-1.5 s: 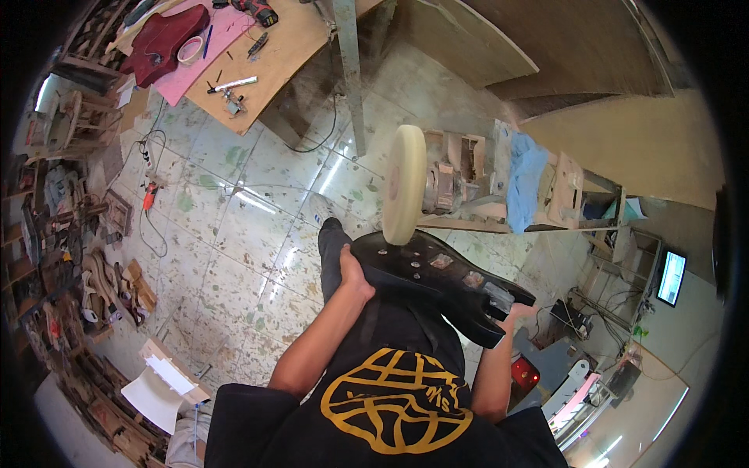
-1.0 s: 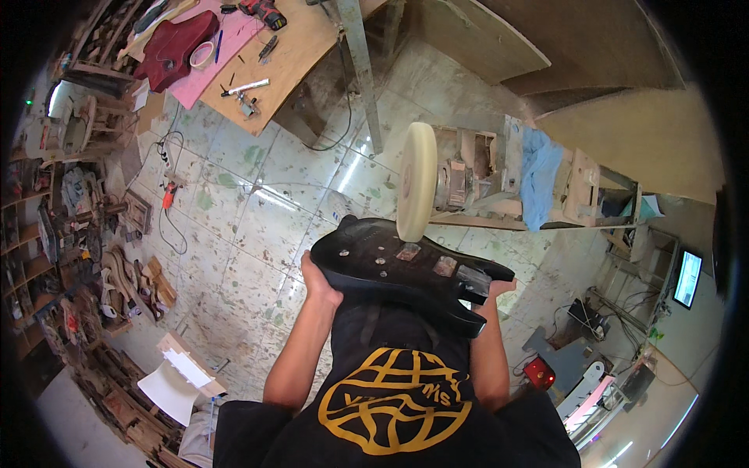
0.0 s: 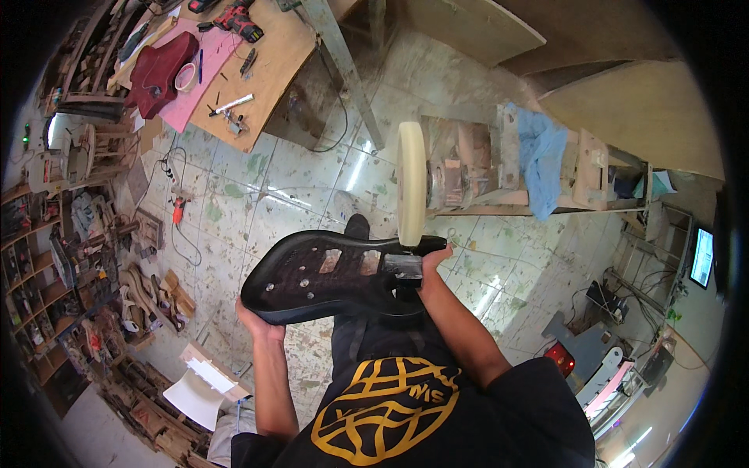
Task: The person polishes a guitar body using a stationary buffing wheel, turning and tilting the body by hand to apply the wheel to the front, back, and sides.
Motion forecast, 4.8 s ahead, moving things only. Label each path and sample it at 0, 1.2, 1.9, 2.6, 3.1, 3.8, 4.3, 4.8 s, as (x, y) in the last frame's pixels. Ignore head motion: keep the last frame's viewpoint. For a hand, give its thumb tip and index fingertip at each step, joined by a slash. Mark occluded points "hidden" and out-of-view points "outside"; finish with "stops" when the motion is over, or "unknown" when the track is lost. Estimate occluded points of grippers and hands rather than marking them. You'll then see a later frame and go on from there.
black electric guitar body: (334, 277) (341, 276) (340, 277) (322, 293) (316, 299) (363, 276) (388, 285) (416, 297)
left hand: (242, 294)/(261, 274) (253, 294)/(272, 275) (251, 298)/(270, 278) (235, 316)/(250, 299) (230, 328)/(245, 307) (273, 293)/(293, 275) (293, 294)/(315, 277) (312, 296)/(339, 282)

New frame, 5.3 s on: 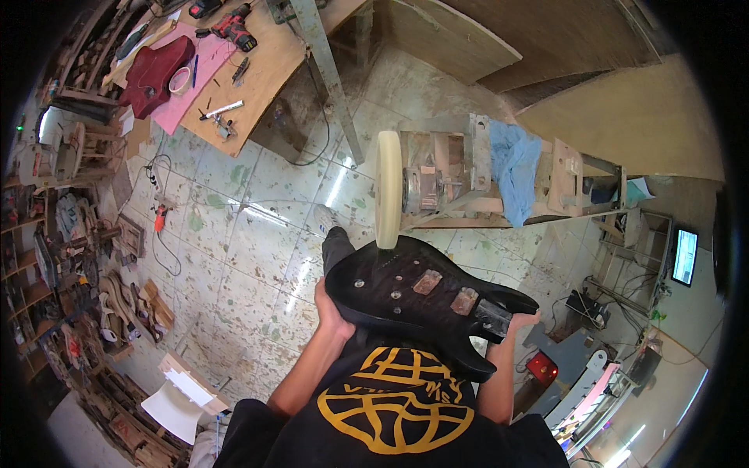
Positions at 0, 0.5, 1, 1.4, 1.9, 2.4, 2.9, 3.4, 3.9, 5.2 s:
black electric guitar body: (421, 298) (445, 289) (455, 283) (441, 272) (428, 264) (430, 265) (450, 279) (442, 281) (373, 275) (187, 389)
left hand: (325, 276)/(352, 267) (361, 251)/(386, 249) (378, 243)/(398, 241) (359, 240)/(377, 237) (348, 232)/(365, 232) (353, 238)/(369, 235) (371, 242)/(392, 240) (357, 247)/(380, 243) (275, 270)/(295, 255) (143, 394)/(151, 386)
right hand: (540, 307)/(528, 282) (547, 320)/(539, 295) (547, 322)/(541, 300) (534, 299)/(528, 277) (525, 285)/(517, 261) (528, 288)/(519, 264) (547, 314)/(541, 292) (541, 307)/(533, 284) (500, 270)/(483, 245) outside

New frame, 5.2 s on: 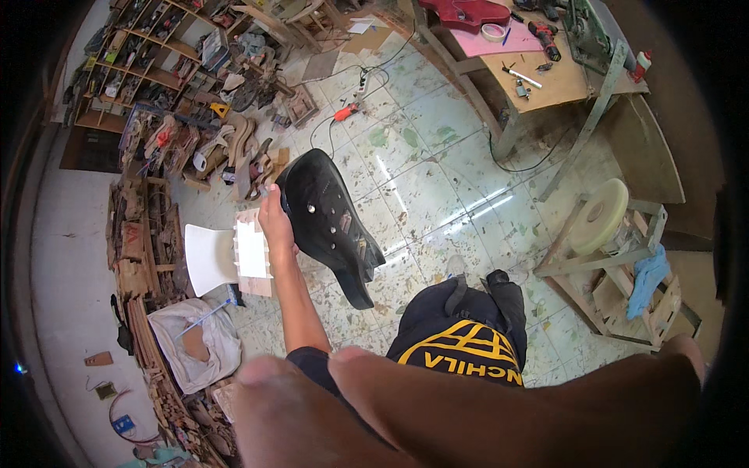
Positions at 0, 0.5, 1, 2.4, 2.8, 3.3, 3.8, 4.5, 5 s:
black electric guitar body: (329, 225) (344, 212) (358, 203) (497, 261) (548, 292) (577, 311) (581, 304) (572, 288) (565, 280)
left hand: (272, 186)/(285, 189) (290, 172)/(301, 181) (311, 162)/(320, 166) (411, 198)/(442, 201) (499, 218)/(518, 232) (543, 242)/(558, 259) (545, 242)/(555, 257) (525, 232)/(530, 251) (515, 226)/(524, 241)
right hand: (495, 424)/(480, 378) (584, 437)/(578, 397) (484, 338)/(441, 275) (591, 334)/(577, 295) (603, 378)/(599, 345) (609, 400)/(611, 369) (617, 390)/(616, 362) (624, 356)/(617, 332) (618, 342)/(610, 320)

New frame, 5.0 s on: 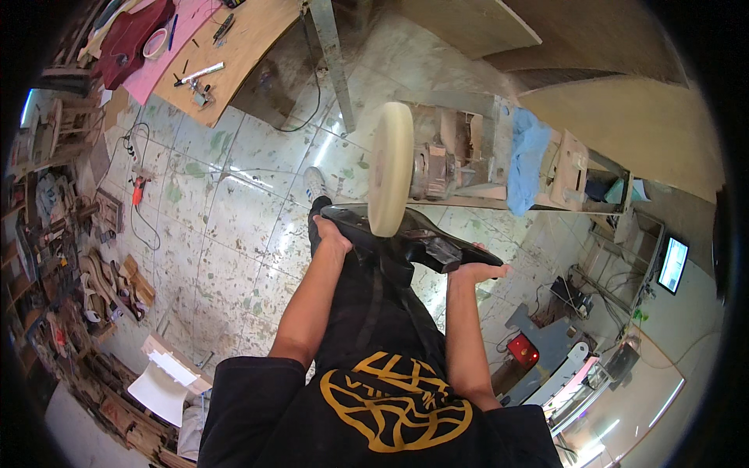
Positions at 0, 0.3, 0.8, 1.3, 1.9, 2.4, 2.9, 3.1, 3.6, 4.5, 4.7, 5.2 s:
black electric guitar body: (400, 238) (392, 237) (394, 242) (422, 256) (455, 282) (425, 272) (403, 257) (417, 259) (388, 260) (396, 277) (415, 276) (452, 284)
left hand: (315, 213)/(339, 212) (308, 217)/(331, 209) (311, 223)/(339, 210) (336, 227)/(362, 227) (373, 236)/(397, 244) (329, 242)/(362, 233) (311, 236)/(341, 224) (328, 232)/(356, 224) (289, 247)/(318, 227) (289, 262)/(321, 242) (316, 249)/(348, 235) (360, 238)/(393, 238)
right hand: (507, 268)/(483, 249) (500, 262)/(474, 245) (515, 275)/(489, 251) (541, 306)/(516, 275) (557, 345)/(541, 318) (550, 317)/(526, 287) (539, 296)/(512, 266) (545, 303)/(521, 272) (528, 287)/(503, 258) (539, 309)/(515, 280) (547, 321)/(525, 289) (563, 344)/(545, 315)

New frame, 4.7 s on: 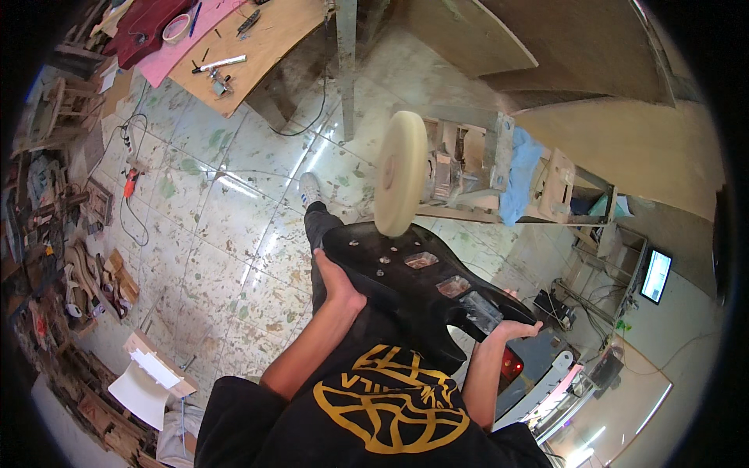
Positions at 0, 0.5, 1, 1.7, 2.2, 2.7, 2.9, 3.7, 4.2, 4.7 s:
black electric guitar body: (417, 277) (450, 286) (410, 286) (422, 291) (451, 285) (435, 262) (423, 254) (395, 250) (386, 251) (379, 250)
left hand: (322, 247)/(353, 236) (365, 239)/(395, 242) (305, 269)/(336, 251) (316, 269)/(350, 253) (366, 240)/(393, 241) (354, 227)/(376, 230) (341, 224)/(364, 225) (315, 221)/(337, 215) (308, 223)/(329, 222) (301, 227)/(320, 224)
right hand: (539, 322)/(517, 294) (554, 345)/(536, 318) (536, 314)/(511, 288) (546, 328)/(523, 301) (554, 342)/(536, 315) (541, 307)/(522, 280) (534, 295)/(511, 271) (498, 270)/(480, 249) (490, 266)/(471, 250) (480, 267)/(460, 253)

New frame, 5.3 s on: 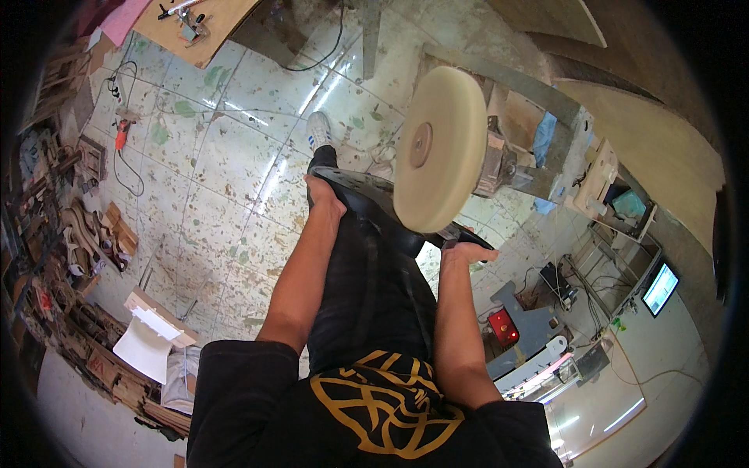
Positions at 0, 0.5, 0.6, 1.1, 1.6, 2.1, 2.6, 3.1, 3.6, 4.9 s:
black electric guitar body: (391, 212) (410, 227) (416, 229) (448, 242) (457, 267) (415, 266) (413, 250) (450, 249) (420, 228) (381, 227)
left hand: (307, 173)/(331, 173) (320, 175)/(348, 170) (324, 180)/(354, 175) (358, 197)/(377, 206) (371, 218)/(399, 216) (302, 258)/(340, 229) (299, 231)/(340, 204) (354, 205)/(374, 210) (319, 196)/(352, 186) (266, 219)/(297, 192)
right hand: (503, 255)/(486, 232) (523, 272)/(506, 240) (531, 278)/(508, 244) (541, 309)/(531, 275) (538, 328)/(526, 295) (526, 298)/(510, 267) (530, 293)/(514, 259) (547, 313)/(535, 279) (538, 286)/(522, 252) (511, 251)/(489, 221)

